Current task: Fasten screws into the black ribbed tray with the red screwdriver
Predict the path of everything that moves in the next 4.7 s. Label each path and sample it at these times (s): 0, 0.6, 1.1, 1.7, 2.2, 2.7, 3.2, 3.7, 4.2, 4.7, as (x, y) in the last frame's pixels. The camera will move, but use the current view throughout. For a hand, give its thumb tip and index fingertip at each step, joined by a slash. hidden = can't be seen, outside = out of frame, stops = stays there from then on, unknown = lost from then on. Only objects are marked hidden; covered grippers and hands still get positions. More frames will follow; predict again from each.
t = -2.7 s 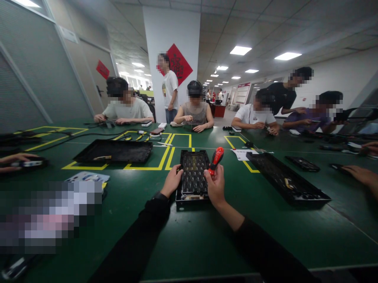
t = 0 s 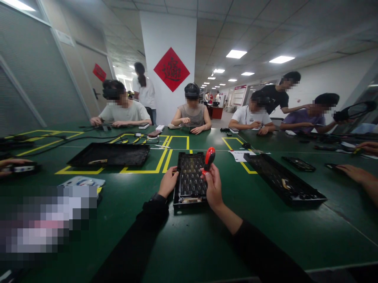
right hand: (208, 173)/(210, 163) (202, 168)/(210, 149) (197, 156)/(204, 151) (196, 157)/(202, 158) (199, 157)/(203, 158) (202, 156)/(203, 154) stops

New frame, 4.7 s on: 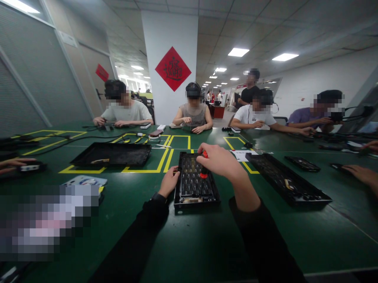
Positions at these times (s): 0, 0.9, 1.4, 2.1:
right hand: (200, 157)/(201, 155) (204, 159)/(205, 161) stops

